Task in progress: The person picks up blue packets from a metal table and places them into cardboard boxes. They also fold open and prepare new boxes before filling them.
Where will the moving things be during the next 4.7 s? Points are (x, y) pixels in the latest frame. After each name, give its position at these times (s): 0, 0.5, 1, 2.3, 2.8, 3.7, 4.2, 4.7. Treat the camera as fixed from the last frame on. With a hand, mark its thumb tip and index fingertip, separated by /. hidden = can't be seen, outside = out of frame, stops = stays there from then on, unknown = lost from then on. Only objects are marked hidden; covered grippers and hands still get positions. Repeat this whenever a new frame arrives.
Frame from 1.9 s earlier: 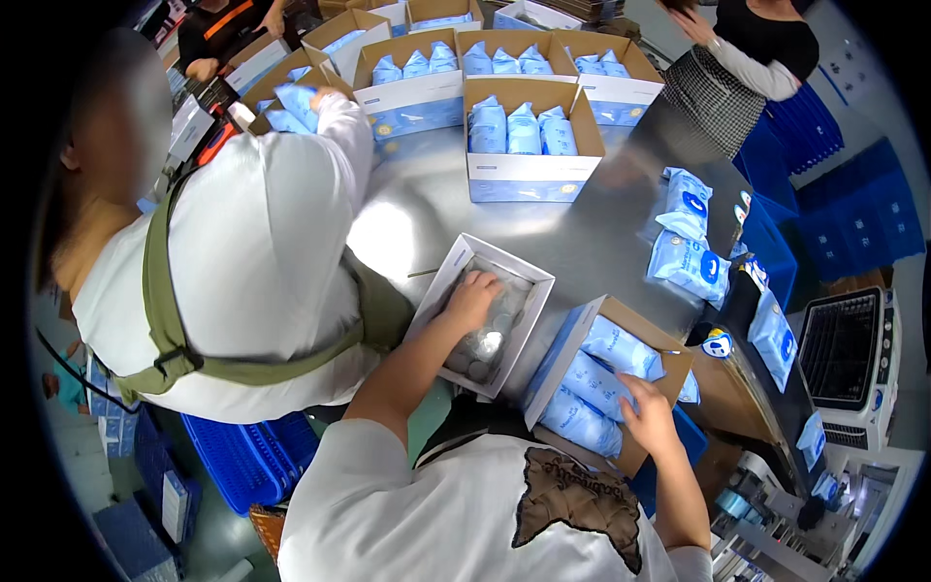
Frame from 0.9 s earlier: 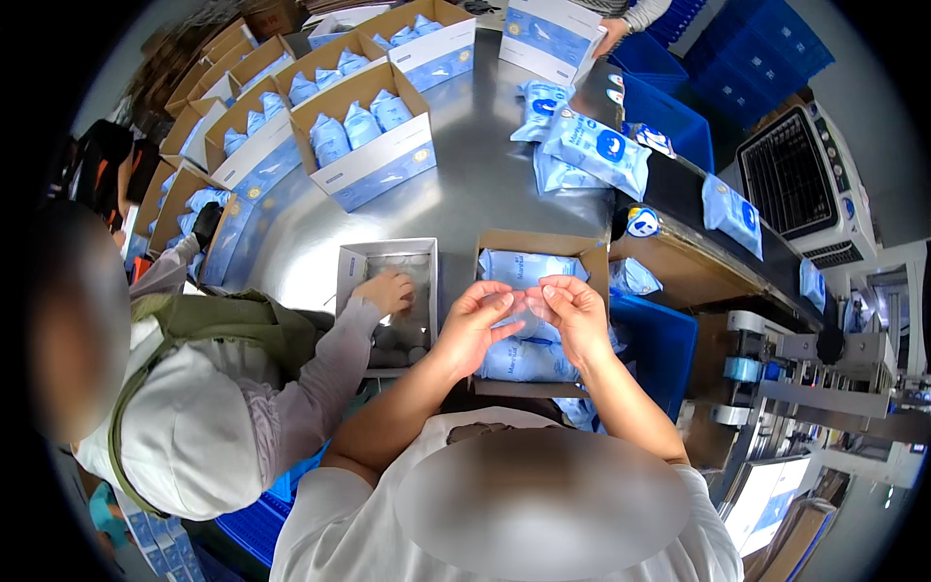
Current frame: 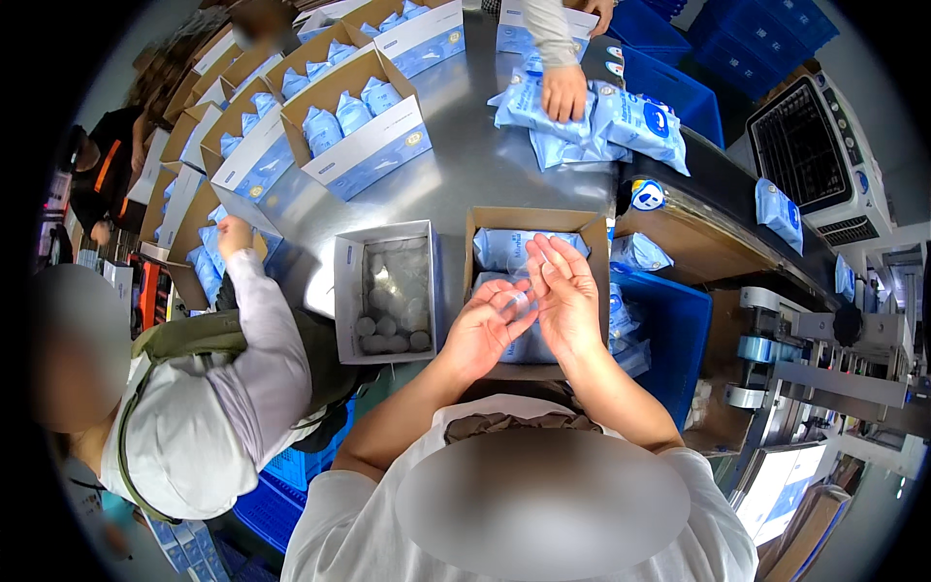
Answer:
white and blue cardboard box: hidden hidden hidden (776, 496) (788, 503) (555, 305) (555, 300) (540, 304)
left hand: (504, 304)/(506, 290) (398, 287)/(406, 266) (412, 311)/(404, 290) (461, 284)/(463, 256) (515, 305)/(525, 287) (483, 232)/(455, 205) (533, 272)/(511, 224) (529, 382)/(534, 296)
right hand: (549, 264)/(550, 241) (564, 261)/(553, 252) (592, 340)/(585, 337) (729, 481)/(764, 480) (760, 555)/(775, 546) (688, 377)/(683, 367) (583, 353)/(605, 295) (619, 332)/(614, 325)

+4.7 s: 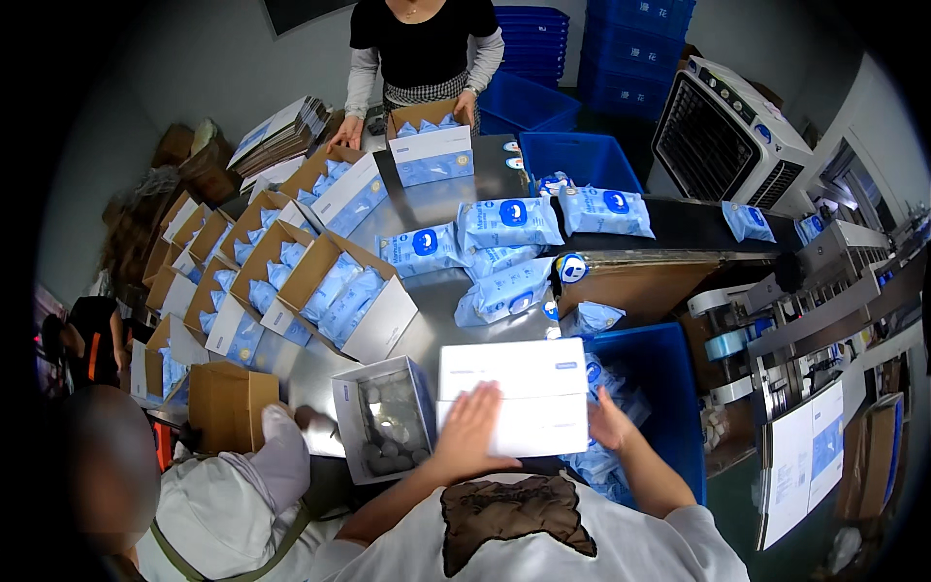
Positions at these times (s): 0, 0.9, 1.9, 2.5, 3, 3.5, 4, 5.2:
white and blue cardboard box: (514, 397) (480, 398) (483, 387) stops
blue wipes packet: (505, 294) (489, 298) (492, 427) (503, 431) stops
blue wipes packet: (748, 221) (748, 221) (748, 221) (441, 241) (525, 328) (481, 360) (488, 386) (482, 393)
blue wipes packet: hidden (747, 202) (747, 202) (747, 202) (747, 202) (507, 225) (512, 322) (460, 356)
left hand: (518, 463)/(496, 392) (444, 362)/(434, 345) (425, 367)/(434, 342) (459, 312)/(474, 275) (497, 389)/(481, 336) (481, 396)/(470, 359) (474, 407)/(474, 371) (387, 420)/(385, 403)
right hand: (589, 393)/(588, 389) (516, 305)/(498, 272) (497, 427)/(476, 412) (469, 270)/(440, 253) (505, 255)/(480, 211) (531, 262)/(485, 248) (556, 332)/(507, 313) (517, 388)/(498, 375)

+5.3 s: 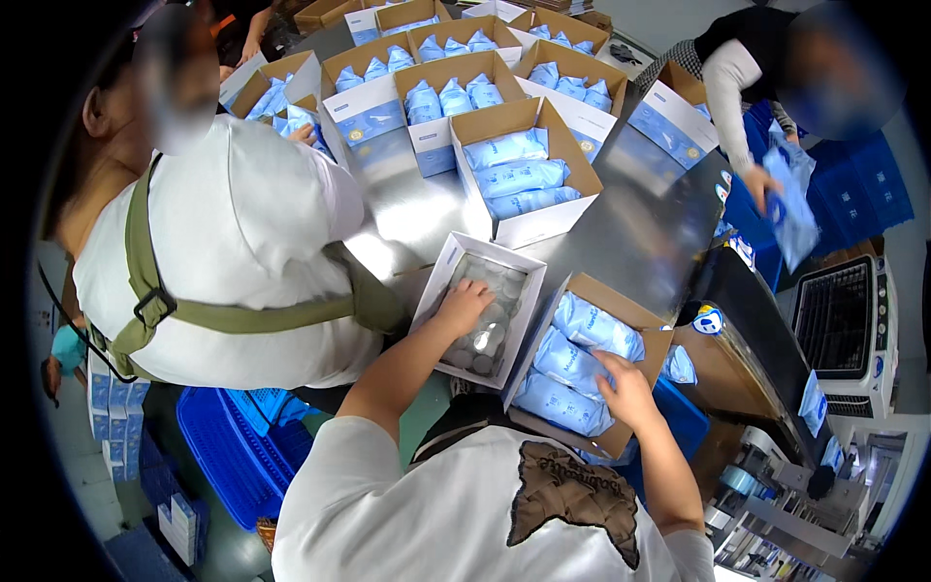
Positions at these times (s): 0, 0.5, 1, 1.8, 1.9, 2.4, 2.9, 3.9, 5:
white and blue cardboard box: (589, 364) (589, 364) (589, 364) (601, 349) (612, 341) (617, 246) (606, 237) (454, 143) (454, 143)
white and blue cardboard box: hidden hidden hidden hidden hidden hidden hidden outside (716, 559)
white box of clear discs: (479, 310) (479, 310) (479, 310) (479, 310) (479, 310) (479, 310) (535, 351) (498, 308) (496, 310)
clear round disc: hidden (487, 296) (562, 346) hidden hidden hidden hidden hidden hidden
left hand: (475, 308)/(490, 297) (481, 293)/(484, 288) (556, 342)/(570, 324) (550, 355)/(540, 334) (562, 344)/(545, 314) (507, 240)/(498, 211) (497, 369)/(478, 344) (474, 298)/(473, 268) (607, 282)/(609, 313)
right hand: (601, 380)/(598, 355) (584, 370)/(580, 355) (598, 359)/(595, 346) (615, 426)/(602, 423) (624, 405)/(626, 404) (651, 293)/(661, 276) (630, 277)/(641, 258) (698, 543)/(733, 547) outside

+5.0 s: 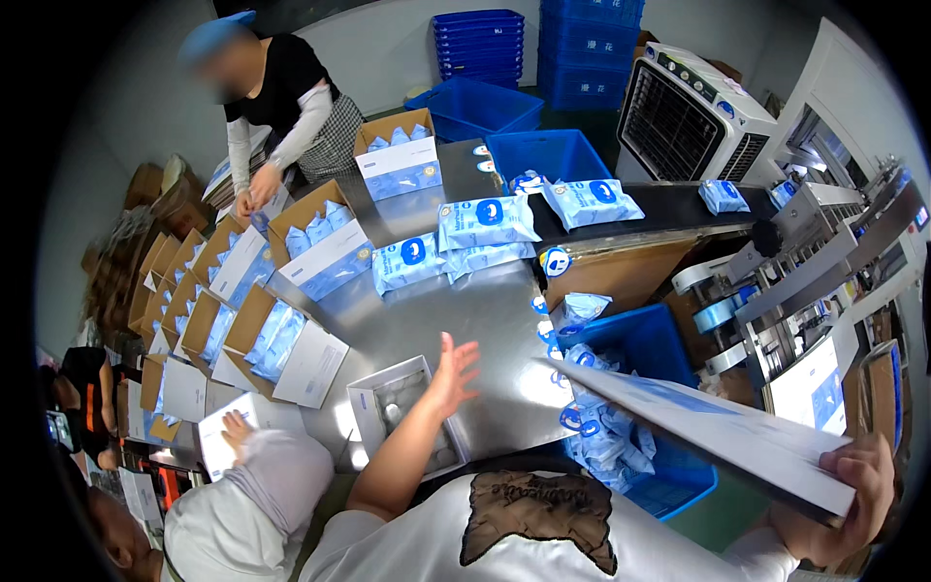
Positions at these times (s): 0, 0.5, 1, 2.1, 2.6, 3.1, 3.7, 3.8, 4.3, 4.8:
white and blue cardboard box: (698, 429) (529, 380) (534, 373) (533, 327) (500, 373) (493, 373) (506, 377) stops
blue wipes packet: (723, 196) (723, 196) (723, 196) (723, 196) (522, 201) (517, 306) (533, 382) (532, 391) (527, 412) (528, 418)
blue wipes packet: hidden hidden (747, 196) (747, 196) (747, 196) (747, 196) (482, 230) (462, 243) (508, 369) (507, 383)
left hand: (439, 331)/(477, 342) (435, 347)/(413, 343) (509, 361)/(449, 328) (441, 385)/(476, 383) (444, 365)/(438, 339) (440, 365)/(440, 339) (537, 425)/(525, 391) (536, 436)/(535, 397) (526, 441)/(540, 405) (527, 403)/(508, 369)
right hand: (819, 474)/(835, 448) (662, 387)/(654, 388) (592, 449)/(570, 407) (585, 388)/(577, 378) (512, 245)/(498, 193) (547, 385)/(486, 383) (491, 252)/(474, 208) (487, 258)/(461, 218) (517, 371)/(502, 368) (490, 270)/(474, 227)

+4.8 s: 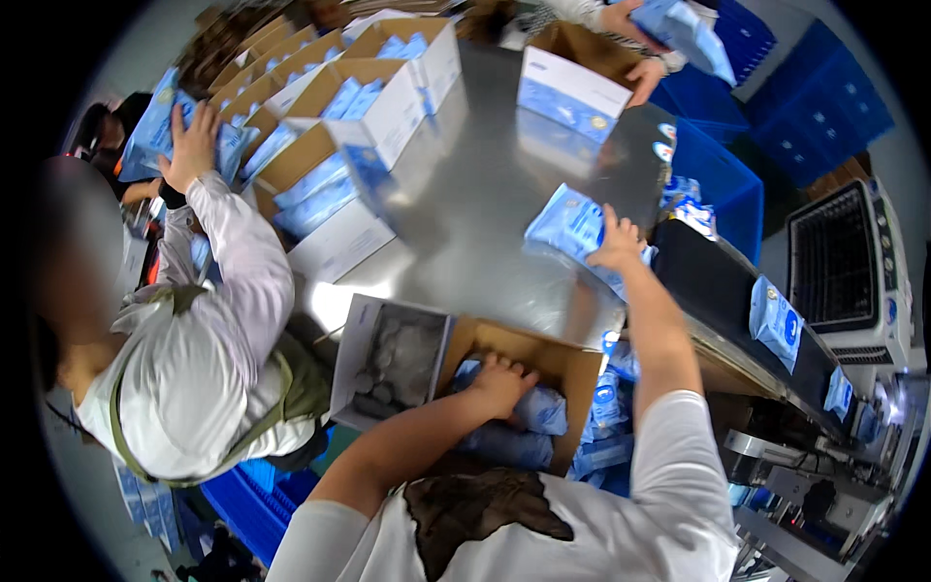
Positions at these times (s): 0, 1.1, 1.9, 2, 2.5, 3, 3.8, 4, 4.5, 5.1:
white and blue cardboard box: (516, 400) (516, 400) (516, 400) (516, 400) (516, 400) (516, 400) (523, 401) (520, 322) (399, 206) (295, 221)
white box of clear discs: (391, 364) (391, 364) (391, 364) (391, 364) (391, 364) (391, 364) (391, 364) (391, 364) (443, 356) (403, 358)
clear round disc: hidden hidden (414, 368) (415, 368) (434, 450) hidden hidden hidden hidden hidden
blue wipes packet: (585, 236) (512, 381) (512, 381) (512, 381) (512, 381) (512, 381) (512, 381) (512, 381) (512, 381) hidden
left hand: (519, 430)/(530, 379) (412, 350)/(411, 334) (414, 373)/(410, 367) (411, 366)/(411, 363) (444, 462)/(438, 432) (408, 391)/(403, 373) (458, 402)/(468, 381) (438, 364)/(428, 337) (469, 422)/(482, 400) (440, 403)/(429, 359)
right hand: (588, 263)/(604, 205) (553, 432)/(545, 411) (515, 443)/(503, 427) (508, 442)/(497, 425) (441, 453)/(439, 442) (557, 458)/(566, 445) (542, 458)/(547, 445) (562, 384)/(569, 373) (460, 227)/(459, 229) (597, 348)/(612, 323)

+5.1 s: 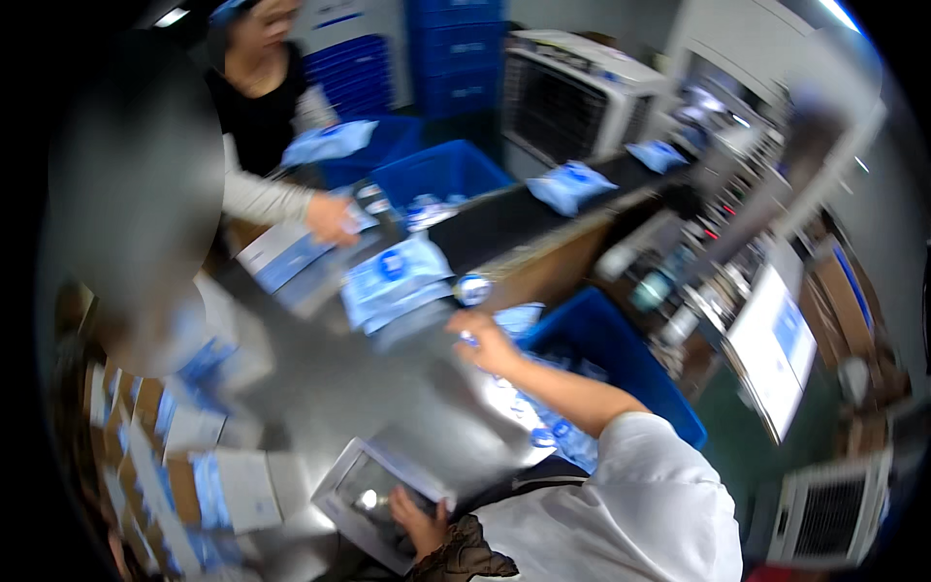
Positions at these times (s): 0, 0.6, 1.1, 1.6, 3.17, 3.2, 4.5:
white and blue cardboard box: (771, 346) (809, 355) (814, 399) (511, 416) (451, 445) (452, 443) (434, 433)
blue wipes packet: hidden (400, 266) (400, 266) (400, 266) (400, 266) (400, 266) (483, 435)
blue wipes packet: hidden hidden hidden (498, 208) (498, 208) (498, 208) (350, 304)
left hand: (444, 504)/(401, 488) (414, 497)/(384, 466) (353, 399)/(376, 360) (414, 417)/(362, 399) (392, 442)/(369, 422) (393, 444)/(372, 422) (470, 428)/(454, 409)
right hand: (465, 352)/(452, 329) (777, 372)/(777, 362) (772, 403)/(769, 386) (623, 376)/(613, 371) (429, 352)/(402, 324) (418, 321)/(390, 283) (408, 317)/(339, 290)

